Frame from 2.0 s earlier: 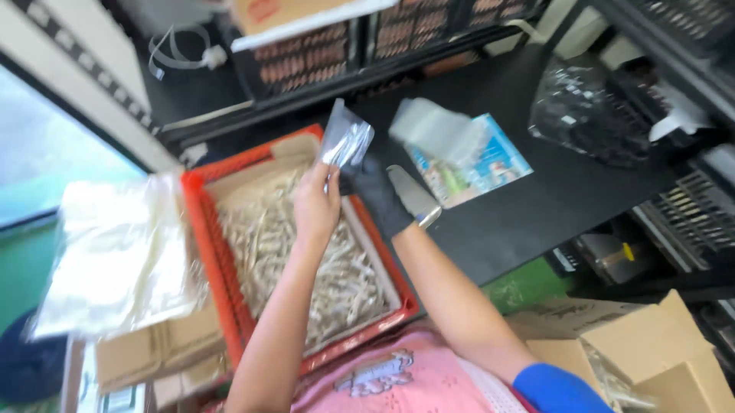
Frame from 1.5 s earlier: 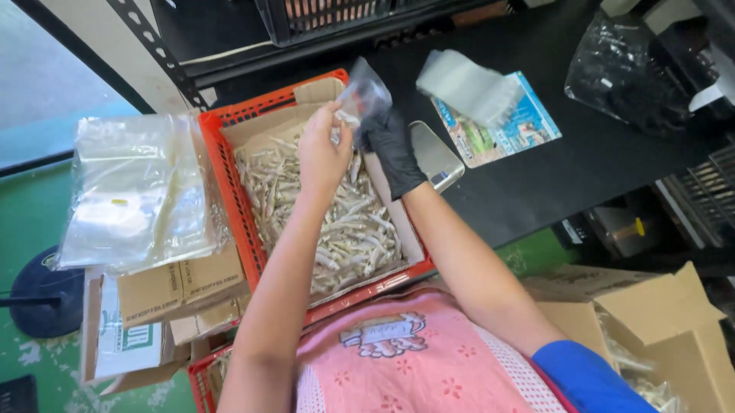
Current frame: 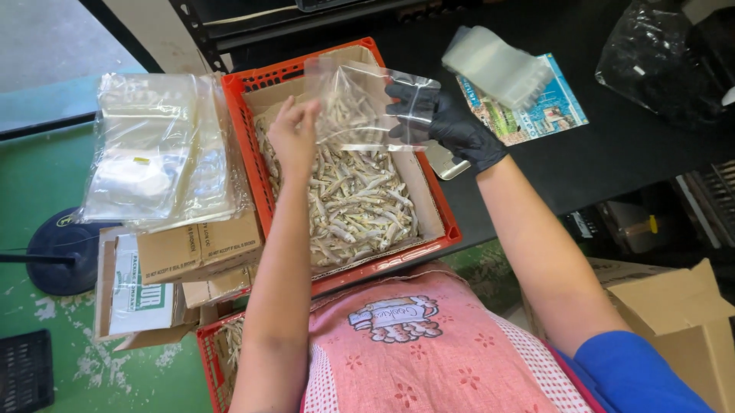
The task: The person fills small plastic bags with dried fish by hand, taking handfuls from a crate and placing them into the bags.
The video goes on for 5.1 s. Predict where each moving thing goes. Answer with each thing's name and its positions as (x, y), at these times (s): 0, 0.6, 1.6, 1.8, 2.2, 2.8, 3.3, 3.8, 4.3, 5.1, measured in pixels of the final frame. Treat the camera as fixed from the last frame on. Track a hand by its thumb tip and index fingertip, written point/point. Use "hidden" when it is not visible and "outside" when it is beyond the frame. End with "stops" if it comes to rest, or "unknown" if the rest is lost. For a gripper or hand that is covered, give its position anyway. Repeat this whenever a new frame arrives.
small clear plastic zip bag: (367, 107) (314, 165) (293, 181) (298, 174) (287, 179) (302, 182) (302, 183) stops
left hand: (319, 100)/(320, 105) (374, 193)/(392, 114) (318, 175)/(257, 161) (328, 171)/(268, 155) (314, 173)/(254, 157) (331, 184)/(280, 159) (331, 185)/(282, 161) (323, 181)/(266, 161) stops
right hand: (389, 116)/(387, 89) (361, 149)/(349, 135) (351, 180)/(371, 141) (342, 195)/(345, 159) (366, 155)/(368, 137) (340, 175)/(342, 163) (343, 179)/(348, 161) (347, 171)/(349, 157) (359, 198)/(358, 185) (349, 202)/(348, 180)

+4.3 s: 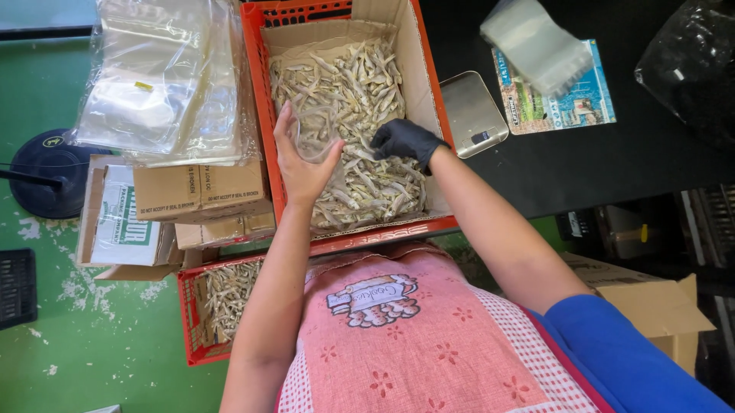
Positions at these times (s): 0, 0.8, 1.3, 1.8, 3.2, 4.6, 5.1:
small clear plastic zip bag: (312, 135) (315, 135) (318, 135) (318, 135) (313, 130) (348, 134) (351, 141)
handful of small dried fish: hidden hidden hidden (362, 168) (368, 129) (373, 105) (380, 113)
left hand: (344, 138)/(287, 105) (345, 139)/(289, 105) (348, 139)/(293, 104) (348, 139)/(292, 105) (345, 136)/(297, 118) (373, 150)/(343, 128) (375, 150)/(357, 122)
right hand: (373, 162)/(373, 148) (361, 165)/(362, 141) (397, 188)/(379, 162) (372, 193)/(360, 159) (364, 166)/(366, 145) (394, 137)/(381, 118) (409, 127)/(385, 97)

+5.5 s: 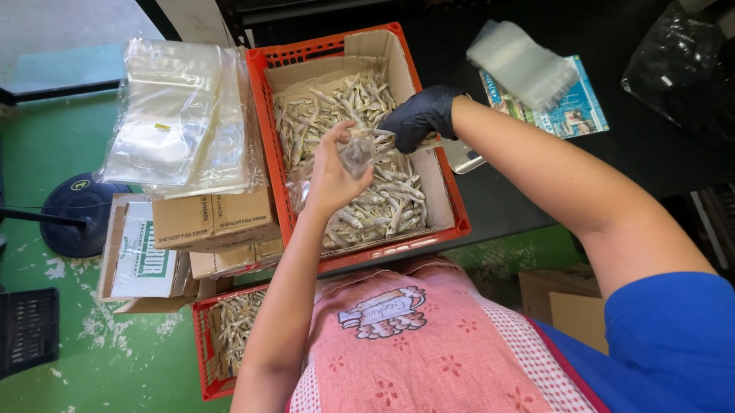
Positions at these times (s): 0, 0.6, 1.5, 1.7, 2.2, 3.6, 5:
small clear plastic zip bag: (349, 158) (347, 164) (362, 163) (363, 158) (356, 120) (329, 148) (346, 148)
handful of small dried fish: (377, 138) (377, 140) (363, 155) (363, 154) (357, 127) (330, 151) hidden
left hand: (370, 172)/(350, 134) (368, 179)/(362, 139) (388, 180)/(352, 104) (387, 174)/(345, 100) (371, 158)/(301, 95) (353, 155)/(305, 127) (373, 156)/(334, 138)
right hand: (400, 146)/(380, 134) (407, 152)/(377, 139) (380, 154)/(361, 144) (374, 147)/(357, 139) (362, 117)/(349, 114) (387, 218)/(397, 184) (364, 136)/(353, 128)

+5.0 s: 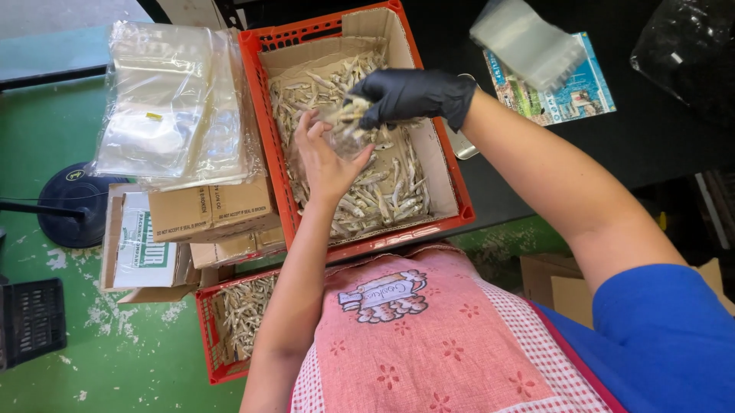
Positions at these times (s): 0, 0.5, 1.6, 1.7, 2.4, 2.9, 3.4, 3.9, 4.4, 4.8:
small clear plastic zip bag: (342, 135) (342, 138) (349, 90) (344, 98) (356, 105) (357, 107) (360, 120) (365, 131) (370, 132) (371, 133)
left hand: (371, 144)/(330, 125) (379, 143)/(339, 114) (302, 119)/(256, 86) (290, 115)/(260, 94) (306, 122)/(293, 101) (304, 119)/(292, 99) (305, 122)/(293, 99) (310, 125)/(304, 104) (313, 113)/(309, 98) (330, 128)/(326, 110)
right hand: (361, 123)/(349, 114) (367, 142)/(365, 117) (378, 111)/(337, 104) (380, 106)/(342, 99) (372, 100)/(383, 96) (371, 93)/(370, 109) (374, 118)/(359, 119) (380, 114)/(364, 120) (382, 128)/(362, 125) (378, 138)/(353, 130)

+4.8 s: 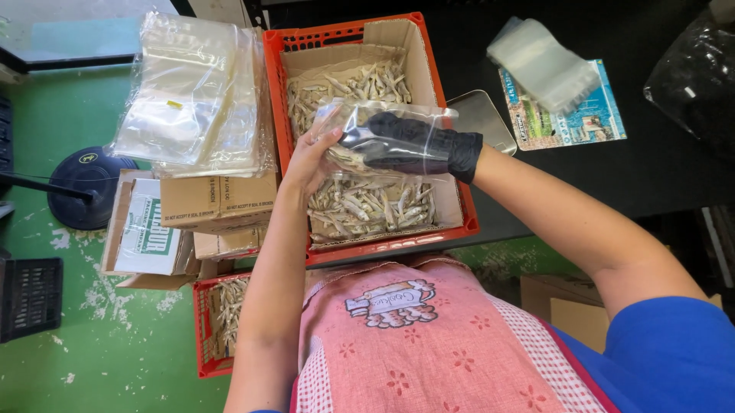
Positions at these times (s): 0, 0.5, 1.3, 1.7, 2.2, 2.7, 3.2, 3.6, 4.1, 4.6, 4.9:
small clear plastic zip bag: (381, 138) (353, 116) (349, 110) (346, 107) (348, 106) (327, 104) (330, 125) (343, 119) (351, 116) (373, 116) (376, 116)
handful of small dried fish: hidden hidden hidden hidden hidden (369, 150) (407, 117) (396, 116) (397, 113) (379, 112) (365, 119)
left hand: (342, 130)/(340, 112) (318, 123)/(314, 111) (303, 133)/(297, 121) (297, 127)/(300, 118) (300, 125)/(300, 117) (280, 123)/(271, 103) (285, 132)/(276, 111) (303, 128)/(286, 106) (307, 127)/(288, 101) (325, 121)/(312, 97) (321, 122)/(314, 101)
right hand: (387, 143)/(364, 133) (394, 120)/(374, 110) (346, 179)/(352, 161) (365, 159)/(367, 141) (359, 179)/(347, 159) (365, 165)/(360, 146) (398, 136)/(394, 119) (381, 137)/(383, 117) (405, 120)/(400, 107) (396, 87)/(387, 99) (397, 100)/(393, 108)

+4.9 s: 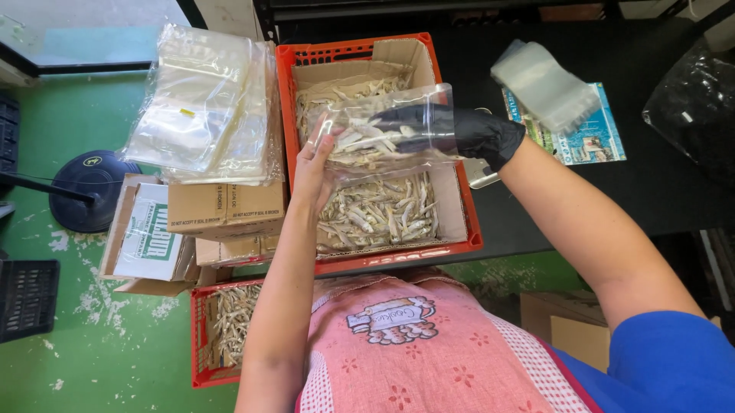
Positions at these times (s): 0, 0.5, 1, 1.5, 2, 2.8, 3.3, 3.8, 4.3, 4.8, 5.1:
small clear plastic zip bag: (385, 131) (381, 120) (381, 121) (373, 121) (348, 108) (346, 109) (340, 110) (341, 112) (349, 111) stops
left hand: (332, 134)/(325, 114) (332, 132)/(325, 110) (336, 133)/(326, 108) (333, 135)/(316, 102) (307, 133)/(283, 111) (305, 138)/(280, 119) (297, 140)/(275, 120) (297, 141)/(276, 121) (307, 139)/(284, 117) stops
right hand: (406, 116)/(402, 124) (405, 120)/(426, 114) (412, 126)/(407, 118) (395, 126)/(389, 107) (414, 69)/(406, 58) (346, 199)/(340, 180) (331, 192)/(316, 196) (339, 192)/(326, 194) (361, 208)/(346, 202) (367, 194)/(372, 168) (381, 175)/(392, 152)

